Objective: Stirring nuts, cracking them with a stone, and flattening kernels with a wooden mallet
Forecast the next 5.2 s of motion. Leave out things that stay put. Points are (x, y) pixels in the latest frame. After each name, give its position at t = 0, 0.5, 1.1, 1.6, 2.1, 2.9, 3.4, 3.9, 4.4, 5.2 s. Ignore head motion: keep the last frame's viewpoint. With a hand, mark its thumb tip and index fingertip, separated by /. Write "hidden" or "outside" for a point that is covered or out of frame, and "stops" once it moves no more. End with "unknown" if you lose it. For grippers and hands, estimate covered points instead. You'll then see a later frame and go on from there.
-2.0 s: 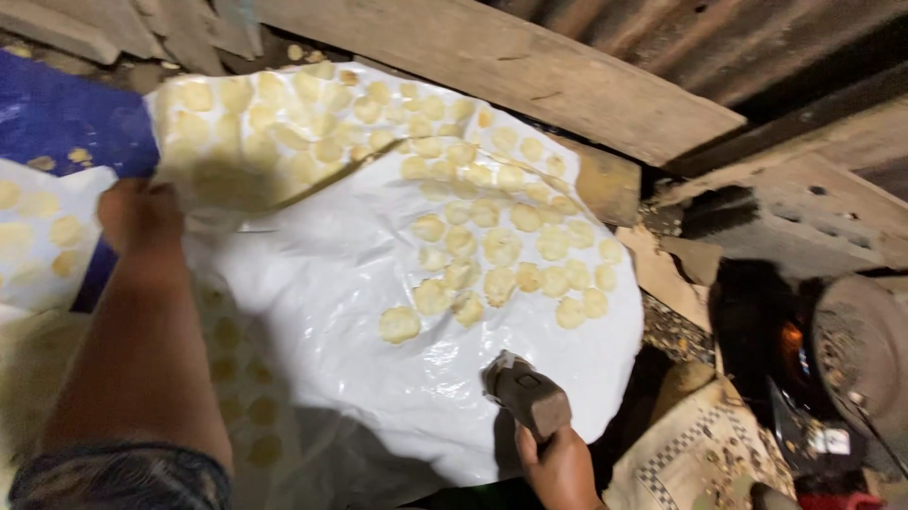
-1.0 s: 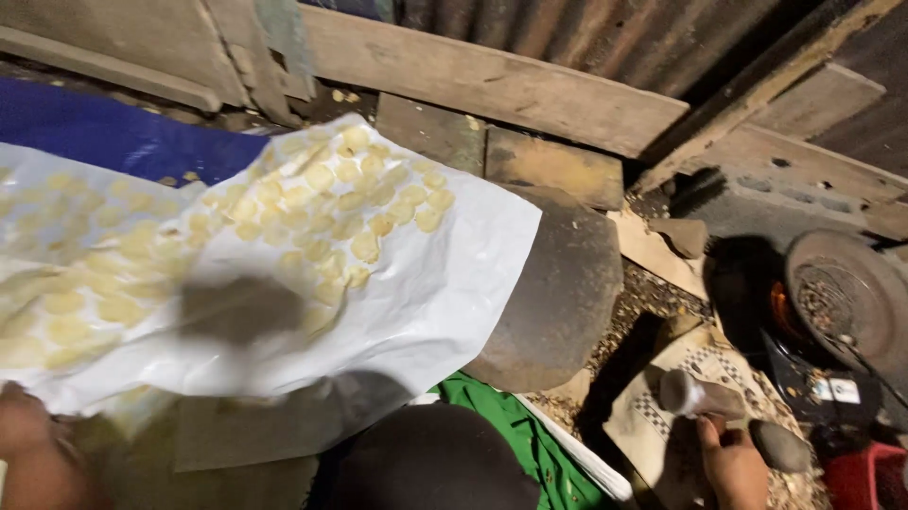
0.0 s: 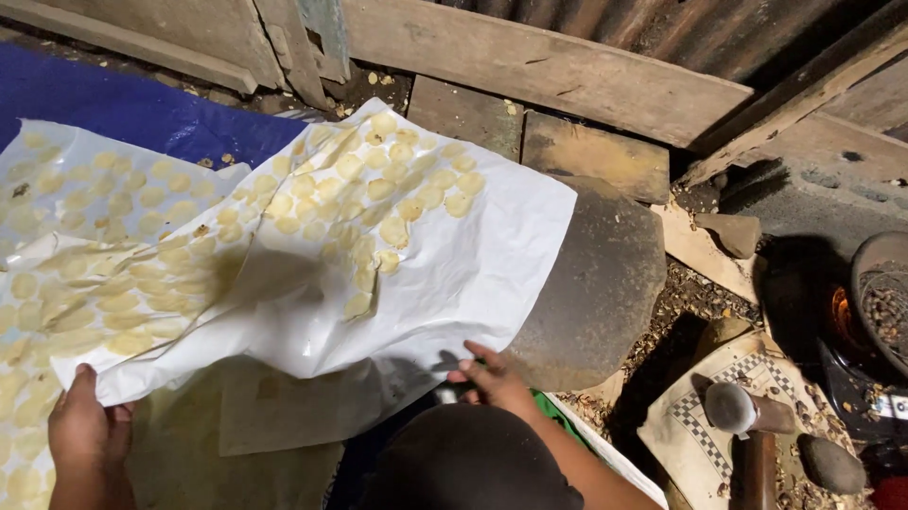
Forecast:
wooden-handled mallet: (756, 442) (756, 442) (756, 442) (743, 415) (745, 418) (552, 274) (516, 257) stops
white plastic sheet with flattened chips: (333, 269) (340, 262) (387, 292) (392, 286) (420, 266) (572, 297) stops
long-handled wire strainer: outside outside outside outside outside outside outside outside (897, 359) (897, 359)
left hand: (78, 373)/(100, 374) (84, 353)/(110, 334) (200, 452)/(177, 428) (249, 419)/(244, 418) (456, 253)/(436, 203) (471, 291)/(487, 224) (576, 347)/(595, 313) (742, 417)/(766, 401) outside (800, 390)/(825, 382)
right hand: (469, 364)/(466, 352) (482, 337)/(474, 353) (612, 366)/(616, 370) (725, 401)/(742, 430) (734, 441)/(726, 442) (575, 308)/(575, 287) outside outside outside outside

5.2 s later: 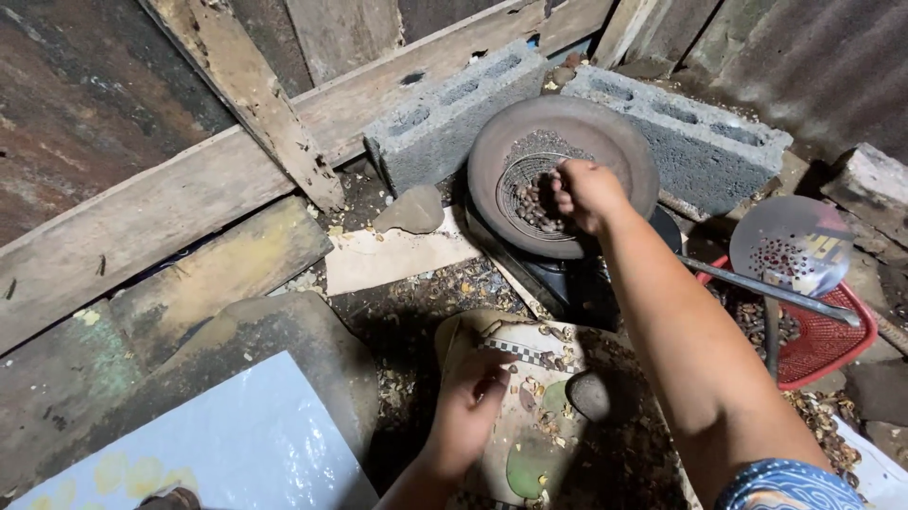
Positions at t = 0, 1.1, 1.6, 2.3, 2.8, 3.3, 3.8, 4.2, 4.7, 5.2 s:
round grey stone: (590, 395) (599, 419) (550, 449) (543, 446) (542, 452) (541, 425) (542, 436) (541, 413) (530, 438) (527, 431)
left hand: (507, 381)/(513, 359) (542, 448)/(536, 440) (522, 451)/(517, 432) (519, 449)/(515, 435) (505, 447)/(501, 440) (504, 451)/(506, 434) (518, 444)/(510, 435) (497, 442)/(496, 427) (514, 447)/(502, 435) (491, 459)/(492, 450)
right hand: (562, 161)/(561, 180) (589, 446)/(590, 394) (553, 478)/(547, 429) (551, 473)/(536, 427) (544, 485)/(534, 431) (544, 447)/(544, 398) (553, 464)/(544, 414) (542, 442)/(544, 398) (544, 464)/(540, 416) (542, 459)/(538, 417)

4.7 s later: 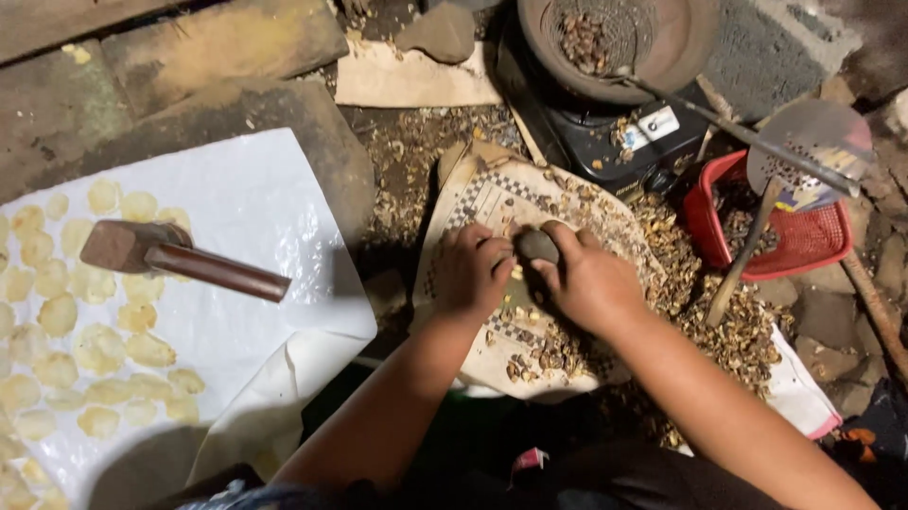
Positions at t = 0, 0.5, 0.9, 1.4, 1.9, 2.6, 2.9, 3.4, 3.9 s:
round grey stone: (536, 248) (531, 249) (556, 260) (547, 240) (535, 267) (532, 260) (514, 256) (529, 251) (522, 231)
left hand: (514, 263)/(506, 249) (491, 267)/(495, 258) (513, 270)/(510, 259) (497, 262)/(501, 247) (507, 265)/(504, 253) (504, 261)/(503, 251) (492, 256)/(499, 243) (502, 256)/(496, 245) (483, 258)/(497, 233)
right hand: (544, 268)/(551, 231) (538, 272)/(545, 239) (559, 283)/(567, 249) (550, 260)/(559, 227) (538, 288)/(542, 257) (534, 280)/(537, 245) (520, 277)/(517, 242) (536, 272)/(536, 237) (522, 251)/(534, 222)

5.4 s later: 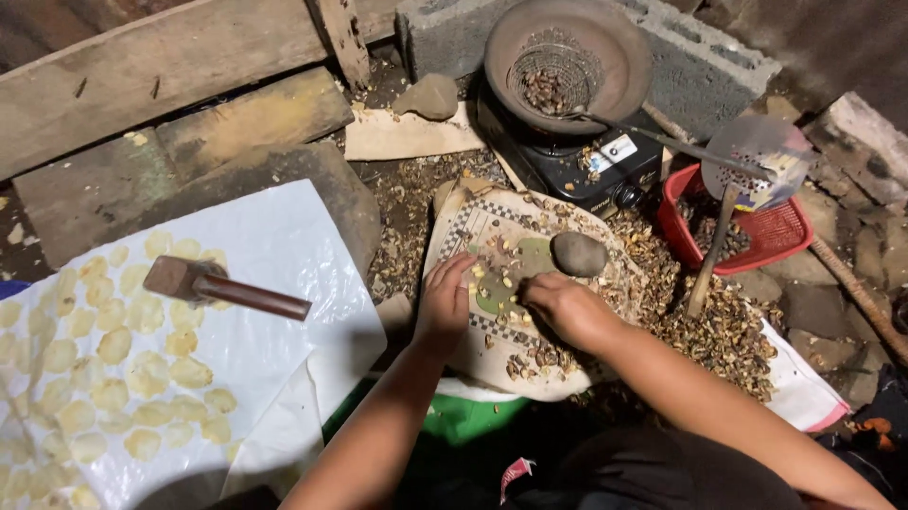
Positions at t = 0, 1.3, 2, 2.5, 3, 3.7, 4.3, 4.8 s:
wooden-handled mallet: (220, 286) (220, 286) (220, 286) (220, 286) (220, 286) (220, 286) (220, 286) (190, 307)
handful of nut kernels: (494, 283) (470, 263) (452, 283) (465, 291) (451, 291) (469, 294) (456, 253) (97, 281)
left hand: (463, 283)/(477, 260) (472, 263)/(474, 257) (466, 288)/(468, 277) (465, 293)/(461, 294) (455, 265)/(461, 272) (465, 275)/(474, 273) (452, 232)/(466, 230) (72, 244)/(85, 238)
right hand: (532, 307)/(532, 309) (508, 287)/(497, 283) (522, 293)/(514, 282) (528, 319)/(519, 312) (530, 314)/(532, 308) (523, 293)/(519, 285) (532, 226)/(523, 210) (220, 322)/(239, 291)

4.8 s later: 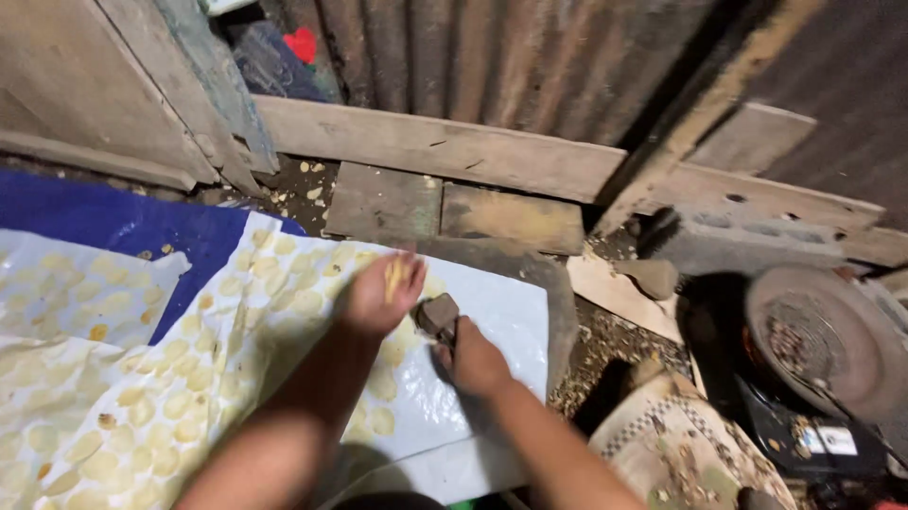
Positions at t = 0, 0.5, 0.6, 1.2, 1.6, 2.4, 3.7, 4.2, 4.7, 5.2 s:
wooden-handled mallet: (445, 329) (559, 349) (559, 345) (543, 281) (560, 257) (536, 298) (517, 275) (576, 216) (515, 287) (561, 242)
left hand: (401, 243)/(411, 244) (442, 283)/(446, 275) (439, 280)/(441, 273) (485, 290)/(484, 261) (441, 279)/(445, 270) (445, 292)/(432, 258) (427, 280)/(426, 269) (432, 285)/(425, 266) (409, 279)/(408, 269) (492, 284)/(496, 272)
right hand: (444, 348)/(462, 331) (544, 366)/(563, 359) (547, 365)/(565, 363) (547, 287)/(560, 295) (544, 275)/(569, 279) (526, 305)/(550, 307) (508, 295)/(529, 300) (555, 232)/(573, 242) (506, 302)/(529, 305) (536, 257)/(558, 260)

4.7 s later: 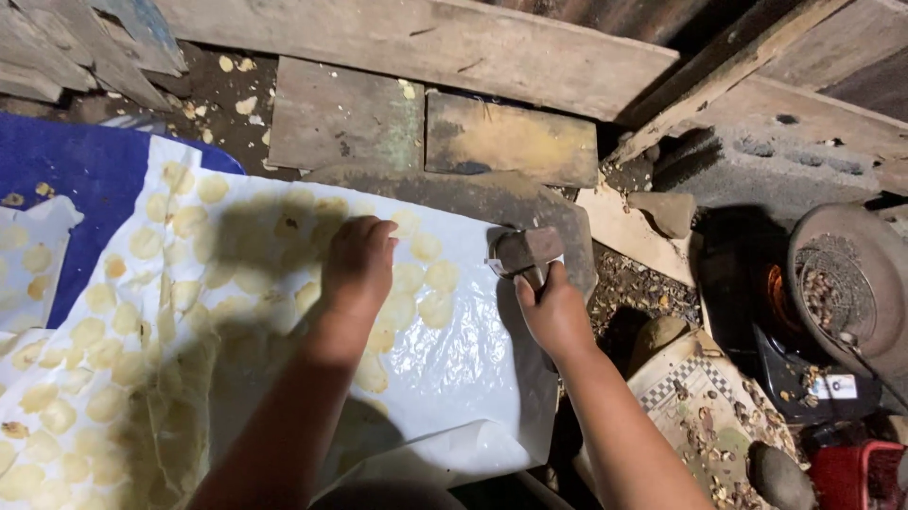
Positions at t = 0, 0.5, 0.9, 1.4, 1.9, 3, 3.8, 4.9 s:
wooden-handled mallet: (532, 265) (620, 232) (539, 271) (574, 229) (630, 206) (525, 237) (501, 256) (500, 292)
left hand: (397, 245)/(396, 231) (500, 255)/(507, 240) (420, 250)/(401, 218) (391, 246)/(387, 238) (476, 247)/(481, 225) (398, 275)/(391, 264) (405, 262)/(399, 239) (416, 285)/(412, 261)
right hand: (519, 284)/(545, 286) (583, 250)/(606, 251) (527, 286)/(553, 286) (545, 244)/(565, 258) (592, 230)/(601, 245) (502, 250)/(533, 255) (485, 273)/(512, 270) (490, 311)/(519, 304)

